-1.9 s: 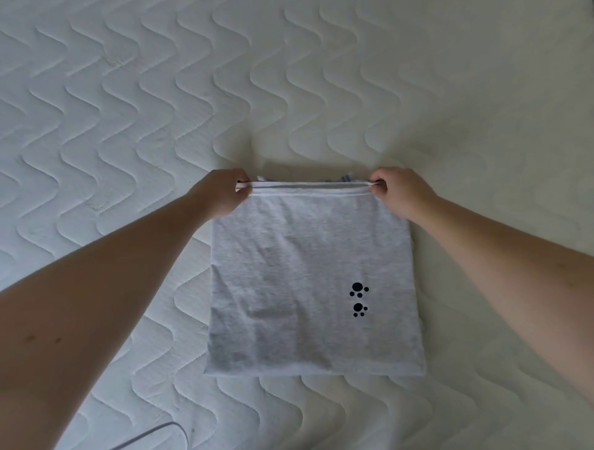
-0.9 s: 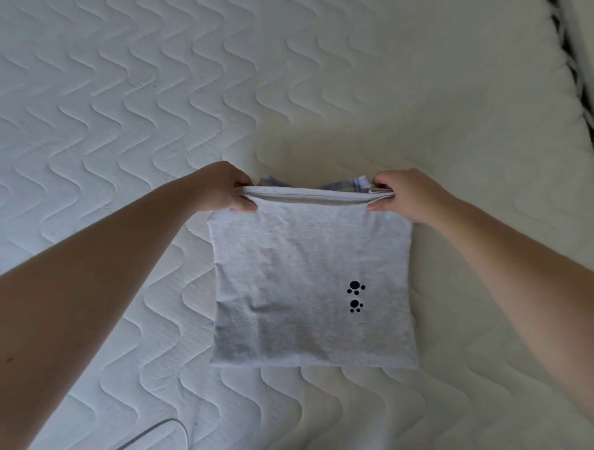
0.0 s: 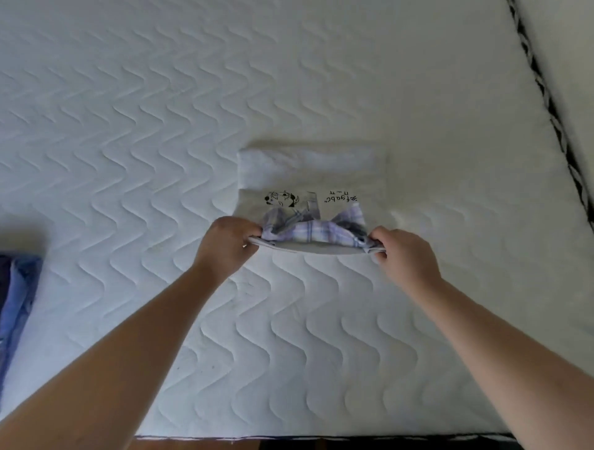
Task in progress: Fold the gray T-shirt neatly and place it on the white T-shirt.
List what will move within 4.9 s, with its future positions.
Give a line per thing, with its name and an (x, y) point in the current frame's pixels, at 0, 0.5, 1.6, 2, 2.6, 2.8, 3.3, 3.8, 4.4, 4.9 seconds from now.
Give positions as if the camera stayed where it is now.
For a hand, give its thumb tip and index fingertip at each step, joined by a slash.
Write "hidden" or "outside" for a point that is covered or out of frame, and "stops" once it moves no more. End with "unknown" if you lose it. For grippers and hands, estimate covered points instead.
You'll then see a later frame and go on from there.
gray T-shirt with plaid collar: (313, 197) (314, 253) stops
left hand: (252, 242)/(257, 242) (254, 344)/(262, 325) (298, 306)/(309, 280) (314, 287)/(309, 287) (324, 291)/(321, 280) (330, 286)/(323, 287) (331, 312)/(335, 300) (313, 289)/(322, 282) (285, 331)/(293, 324) (266, 336)/(274, 319)
right hand: (379, 254)/(377, 245) (379, 341)/(368, 322) (351, 307)/(342, 298) (337, 327)/(328, 305) (346, 294)/(350, 294) (349, 295)/(353, 291) (357, 320)/(367, 329) (361, 333)/(366, 329) (356, 324)/(350, 340) (355, 322)/(351, 334)

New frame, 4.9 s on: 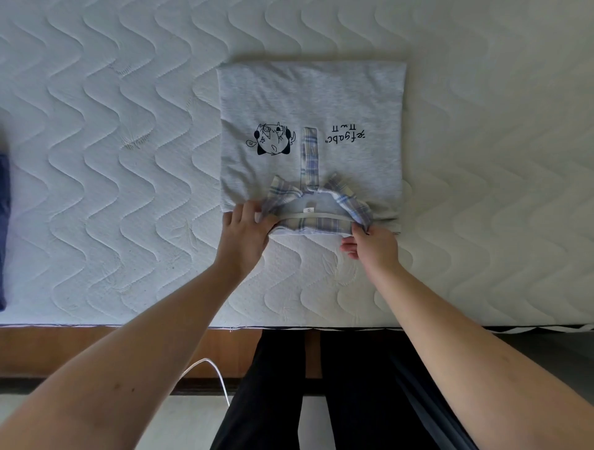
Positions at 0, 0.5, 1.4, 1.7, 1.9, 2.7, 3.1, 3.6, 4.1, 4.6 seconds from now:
left hand: (260, 237)/(268, 220) (260, 238)/(276, 223) (268, 225)/(255, 225) (266, 224)/(257, 228) (255, 212)/(250, 220) (234, 220)/(240, 221) (225, 212)/(228, 217) (292, 210)/(285, 185) (296, 212)/(300, 184) (243, 191)/(233, 200)
right hand: (353, 224)/(348, 236) (359, 230)/(352, 232) (278, 186)/(286, 192) (290, 176)/(297, 180) (297, 177)/(303, 177) (282, 207)/(285, 220) (280, 206)/(284, 217) (343, 214)/(347, 198) (336, 208)/(337, 185) (381, 195)/(388, 202)

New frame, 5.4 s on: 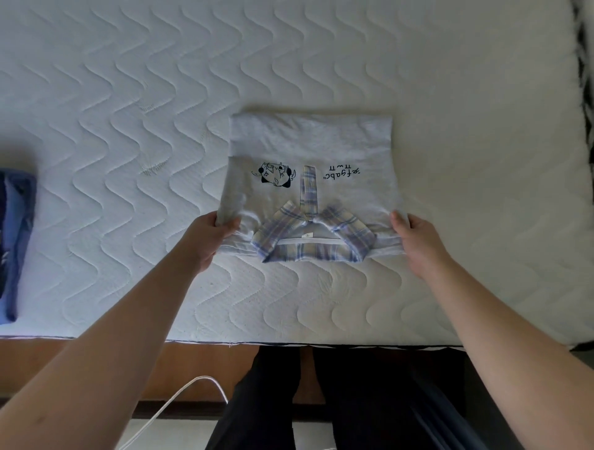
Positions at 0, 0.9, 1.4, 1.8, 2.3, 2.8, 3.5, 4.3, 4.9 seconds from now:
gray T-shirt with plaid collar: (311, 186) (234, 315) (140, 345) outside outside outside outside outside outside
left hand: (242, 224)/(241, 220) outside outside outside unknown
right hand: (389, 214)/(383, 226) (544, 319)/(486, 307) (474, 277)/(411, 284) (147, 211)/(137, 245) outside unknown

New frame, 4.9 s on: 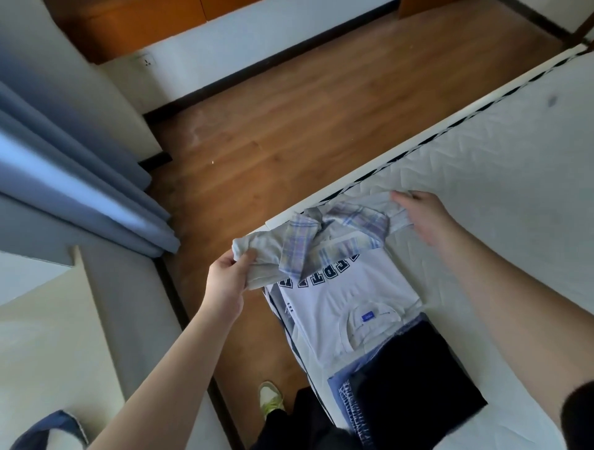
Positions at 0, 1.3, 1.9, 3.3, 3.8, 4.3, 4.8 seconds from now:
gray T-shirt with plaid collar: (325, 238) (342, 283) (344, 285) stops
left hand: (255, 252)/(257, 251) (325, 351)/(326, 355) (331, 282)/(334, 266) (297, 295)/(331, 282) (279, 288)/(323, 288) (302, 289)/(324, 289) (335, 245)/(355, 253)
right hand: (389, 196)/(387, 203) (424, 288)/(424, 283) (404, 305)/(418, 293) (329, 321)/(352, 329) (314, 324)/(337, 333) (317, 325)/(335, 337) (310, 286)/(320, 308)

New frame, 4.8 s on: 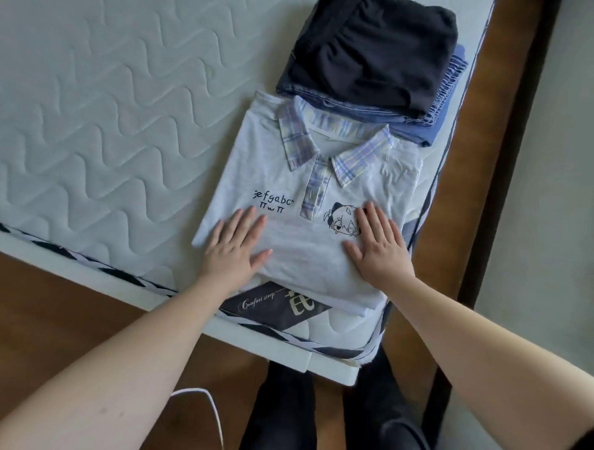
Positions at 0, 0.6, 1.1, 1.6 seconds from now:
left hand: (266, 246)/(258, 212) (210, 235)/(194, 235) (201, 231)/(191, 245) (206, 225)/(192, 221)
right hand: (347, 239)/(361, 209) (368, 289)/(380, 290) (371, 295)/(376, 315) (362, 299)/(379, 307)

